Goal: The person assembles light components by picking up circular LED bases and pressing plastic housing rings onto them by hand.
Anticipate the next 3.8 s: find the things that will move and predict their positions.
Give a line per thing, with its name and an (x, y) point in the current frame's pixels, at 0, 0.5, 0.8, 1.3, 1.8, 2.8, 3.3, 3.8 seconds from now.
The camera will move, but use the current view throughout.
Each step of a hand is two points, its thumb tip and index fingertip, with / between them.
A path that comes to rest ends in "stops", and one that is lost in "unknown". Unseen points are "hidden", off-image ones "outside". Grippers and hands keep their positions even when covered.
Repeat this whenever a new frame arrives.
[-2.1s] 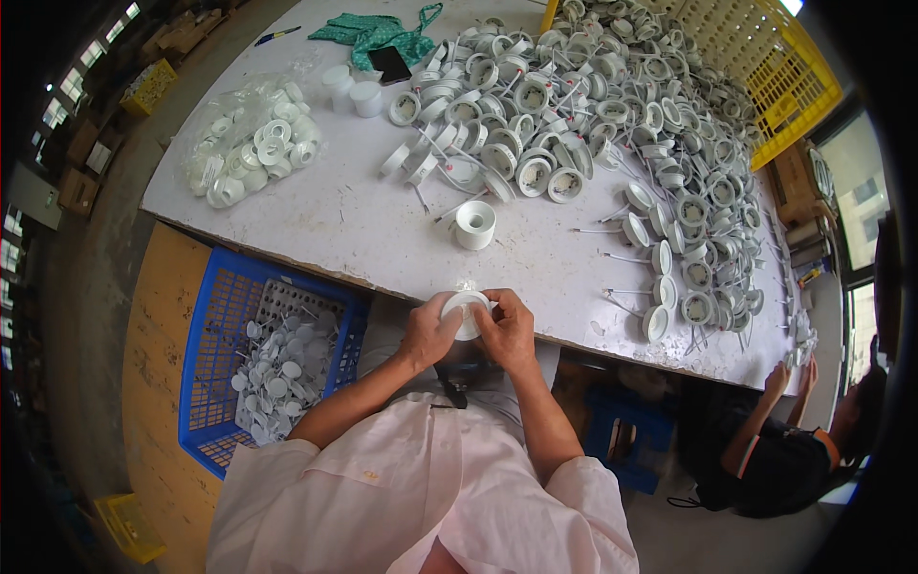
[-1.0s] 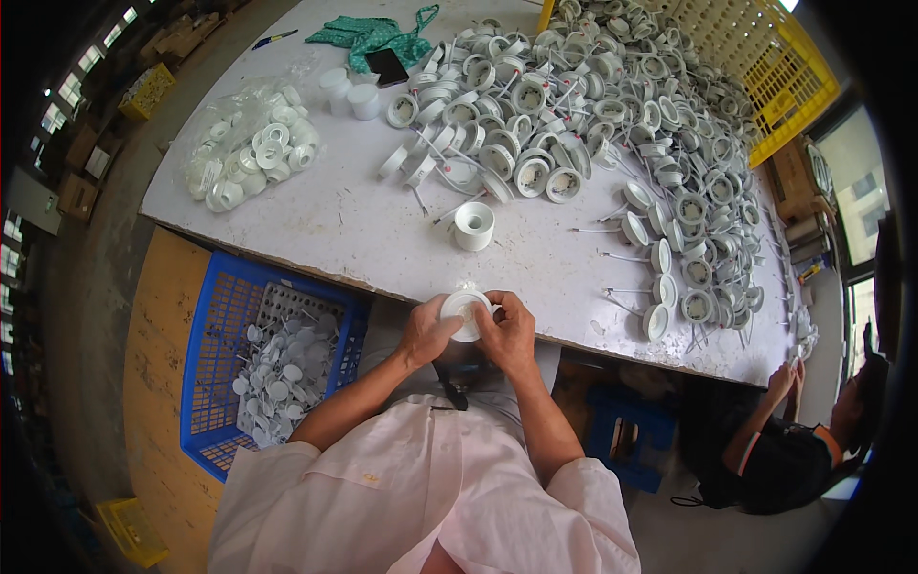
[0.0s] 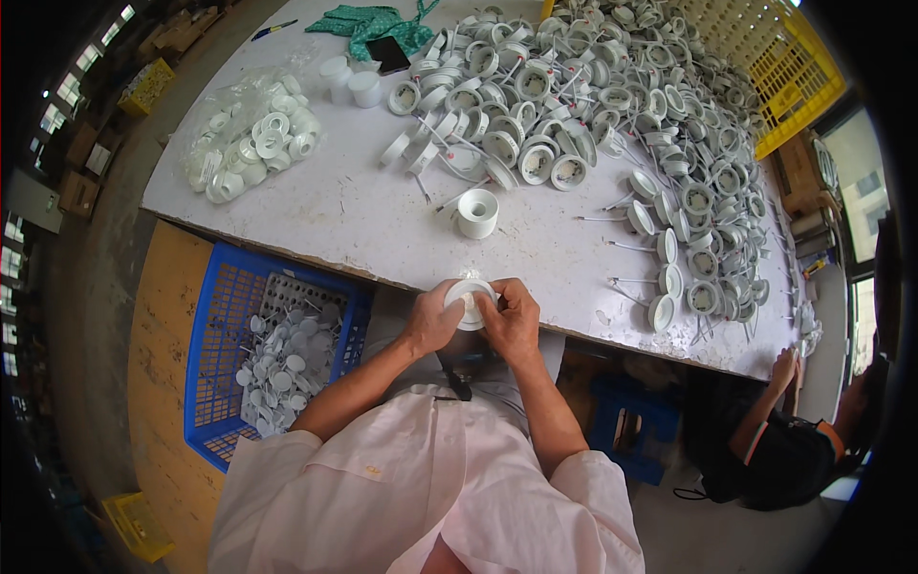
white round LED light with wire: (470, 303) (470, 302) (470, 300) (492, 300) (617, 267) (640, 253) stops
left hand: (458, 301)/(463, 286) (464, 312)/(465, 288) (464, 313)/(467, 286) (481, 317)/(489, 283) (480, 318)/(487, 293) (483, 320)/(493, 306) stops
right hand: (479, 297)/(487, 292) (479, 294)/(487, 285) (499, 297)/(507, 278) (486, 328)/(509, 273) (597, 280)/(625, 252) (621, 295)/(665, 279) (627, 278)/(660, 258) (610, 282)/(629, 269)

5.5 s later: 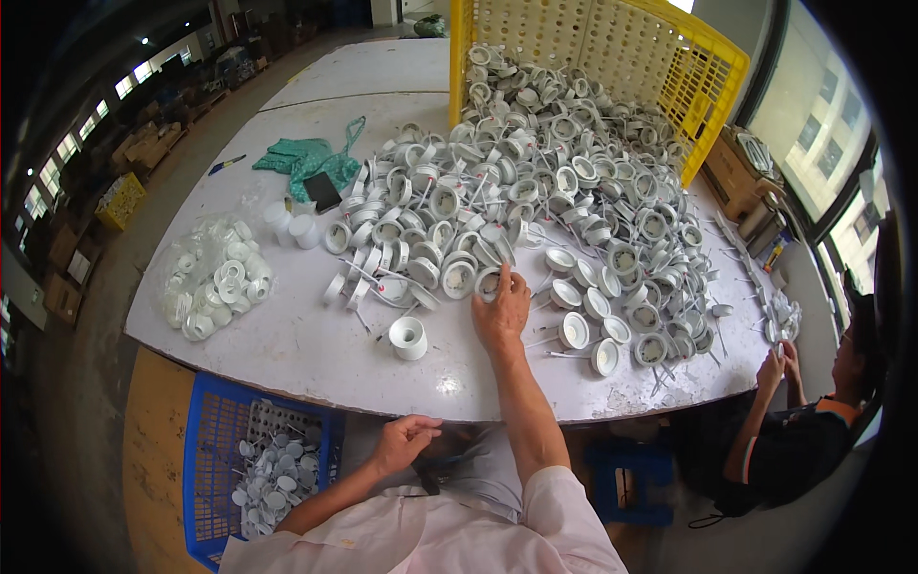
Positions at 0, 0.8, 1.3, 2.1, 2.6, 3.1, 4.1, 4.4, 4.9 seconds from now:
white round LED base with wire: (491, 284) (467, 417) (437, 416) (404, 408) (398, 420) (395, 408) (385, 441) (382, 439) (388, 410)
white plastic reflector ring: (406, 333) (406, 333) (406, 333) (406, 333) (406, 333) (406, 333) (410, 329) (421, 322) (395, 416)
white round LED base with wire: (458, 278) (458, 278) (458, 278) (458, 278) (452, 281) (439, 256) stops
left hand: (428, 435)/(437, 424) (469, 446)/(470, 411) (433, 424)/(450, 405) (401, 423)/(413, 413) (392, 434)/(403, 425) (390, 426)/(399, 417) (383, 455)/(391, 443) (382, 450)/(388, 437) (393, 427)/(397, 412)
right hand: (477, 299)/(508, 266) (471, 440)/(482, 386) (446, 445)/(446, 392) (436, 403)/(451, 356) (444, 290)/(485, 247) (435, 270)/(466, 232) (412, 341)/(419, 302) (421, 333)/(432, 298) (413, 433)/(406, 389)

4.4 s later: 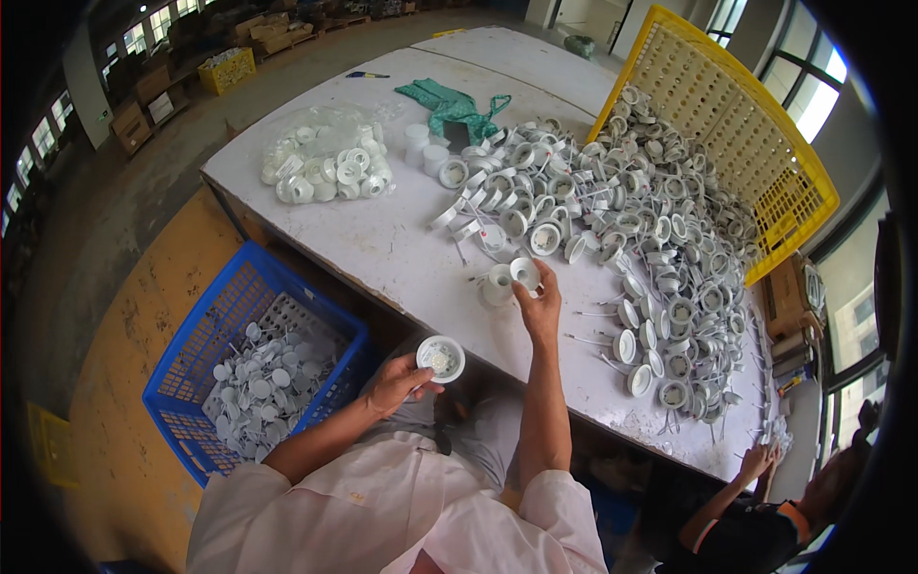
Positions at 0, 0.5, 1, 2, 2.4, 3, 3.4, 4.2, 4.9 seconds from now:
white round LED base with wire: (440, 359) (462, 338) (461, 340) (464, 352) (466, 354) (468, 354) (468, 352) (470, 356) (470, 360)
white plastic reflector ring: (525, 274) (477, 335) (463, 331) (467, 344) (468, 346) (470, 346) (470, 344) (473, 348) (473, 352)
left hand: (432, 370)/(440, 363) (456, 353)/(460, 344) (455, 349)/(457, 340) (454, 354)/(458, 344) (459, 347)/(459, 346) (461, 358)/(462, 349) stops
right hand: (514, 286)/(534, 263) (472, 365)/(489, 323) (460, 366)/(476, 319) (476, 350)/(477, 336) (477, 355)/(480, 341) (480, 353)/(483, 343) (484, 356)/(487, 343) (466, 378)/(491, 337) (484, 360)/(485, 347)

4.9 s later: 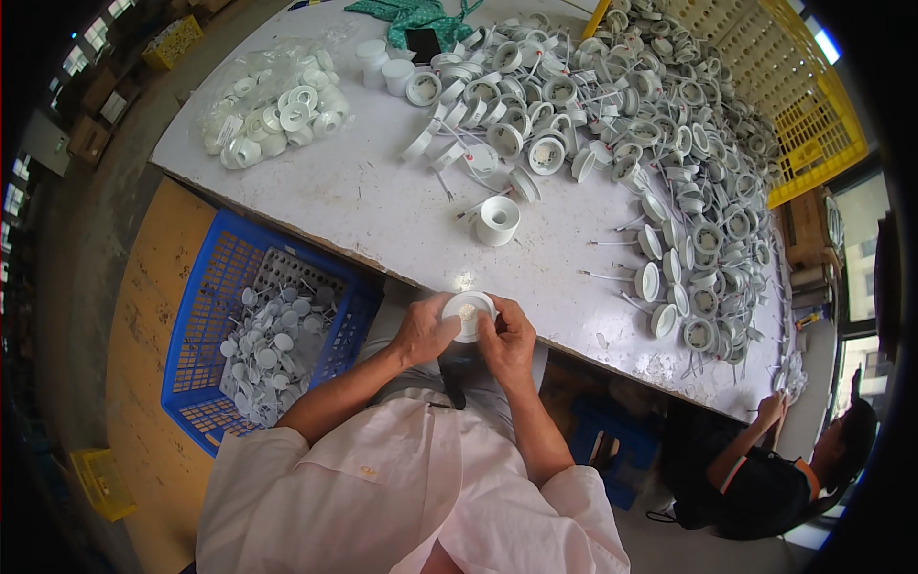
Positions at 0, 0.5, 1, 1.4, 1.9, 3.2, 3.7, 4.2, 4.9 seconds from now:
white round LED base with wire: (468, 316) (471, 315) (486, 322) (605, 337) (637, 334) (549, 328) (538, 318) (535, 318) (546, 316)
white plastic reflector ring: (468, 316) (471, 315) (488, 322) (606, 337) (638, 334) (549, 328) (538, 318) (535, 318) (546, 316)
left hand: (455, 320)/(461, 304) (460, 321)/(469, 311) (480, 329)/(482, 322) (498, 341)/(502, 329) (486, 345)/(492, 333) (537, 336)/(545, 305) (526, 320)/(536, 296) (537, 306)/(531, 298) (528, 338)/(539, 300)
right hand: (483, 315)/(483, 298) (490, 315)/(495, 293) (476, 350)/(502, 300) (588, 349)/(622, 323) (622, 337)/(648, 340) (544, 348)/(579, 316) (550, 323)/(556, 306) (546, 321)/(554, 302) (556, 313)/(557, 302)

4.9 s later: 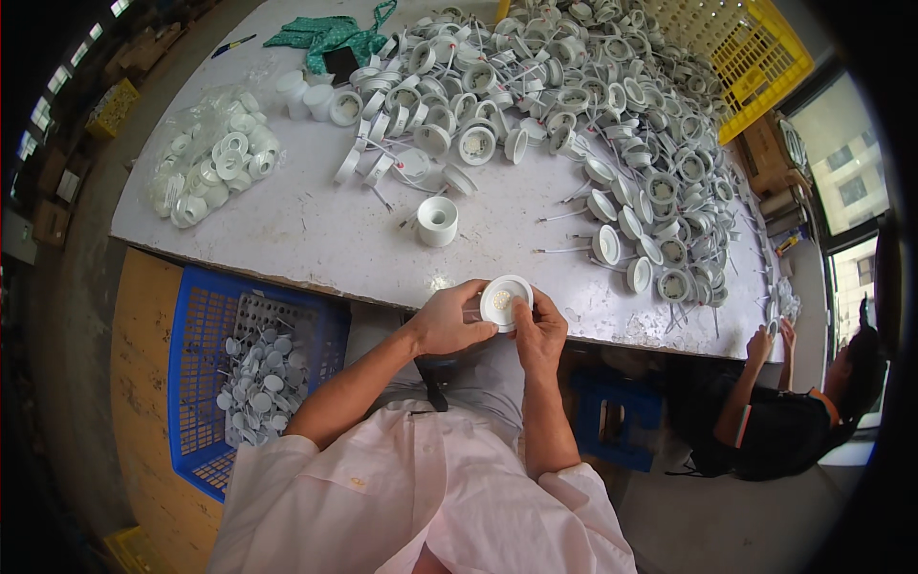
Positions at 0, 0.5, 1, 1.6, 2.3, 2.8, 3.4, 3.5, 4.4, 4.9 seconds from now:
white round LED base with wire: (506, 303) (503, 297) (501, 302) (497, 304) (576, 187) (577, 184) hidden hidden (570, 175) (570, 175)
white round LED base with wire: hidden hidden hidden hidden hidden hidden (565, 144) (562, 136) (504, 279) (469, 321)
white plastic reflector ring: (506, 303) (503, 297) (501, 302) (497, 304) (576, 187) (577, 184) hidden hidden (572, 174) (572, 174)
left hand: (492, 329)/(496, 289) (495, 324)/(500, 290) (493, 323)/(503, 305) (491, 325)/(500, 306) (472, 304)/(476, 293) (475, 304)/(480, 296) (472, 303)/(481, 296) (472, 303)/(480, 296) (501, 314)/(484, 249) (451, 329)/(462, 333)
right hand: (516, 298)/(516, 287) (520, 298)/(519, 283) (516, 309)/(520, 286) (491, 331)/(510, 276) (567, 205)/(578, 166) (568, 197)/(580, 168) (565, 143)/(578, 151) (569, 138)/(579, 147) (526, 276)/(518, 257) (483, 303)/(476, 281)

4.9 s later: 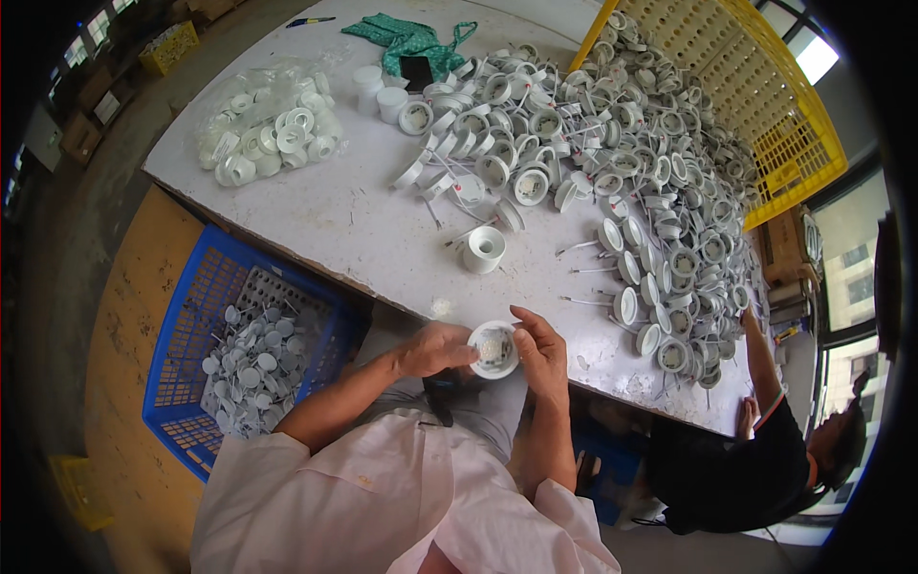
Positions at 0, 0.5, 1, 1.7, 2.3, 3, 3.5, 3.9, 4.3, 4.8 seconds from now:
white round LED base with wire: (493, 349) (475, 319) (451, 312) (453, 310) (450, 323) (452, 327) (454, 332) (455, 335) (456, 335) (483, 341)
white plastic reflector ring: (486, 244) (486, 244) (487, 246) (495, 289) (512, 318) (468, 328) (454, 332) (455, 335) (456, 335) (485, 341)
left hand: (479, 353)/(484, 359) (463, 334)/(472, 327) (441, 325)/(450, 320) (446, 326)/(454, 319) (457, 330)/(460, 317) (441, 320)/(453, 320) (446, 335)/(453, 326) (445, 338)/(449, 330) (444, 342)/(448, 331) (469, 346)/(473, 342)
right hand: (510, 335)/(507, 314) (486, 321)/(487, 299) (475, 263)/(504, 229) (490, 306)/(508, 276) (502, 337)/(524, 304) (456, 350)/(481, 306) (470, 334)/(478, 311) (467, 334)/(469, 320) (466, 332)/(470, 318) (469, 367)/(496, 318)

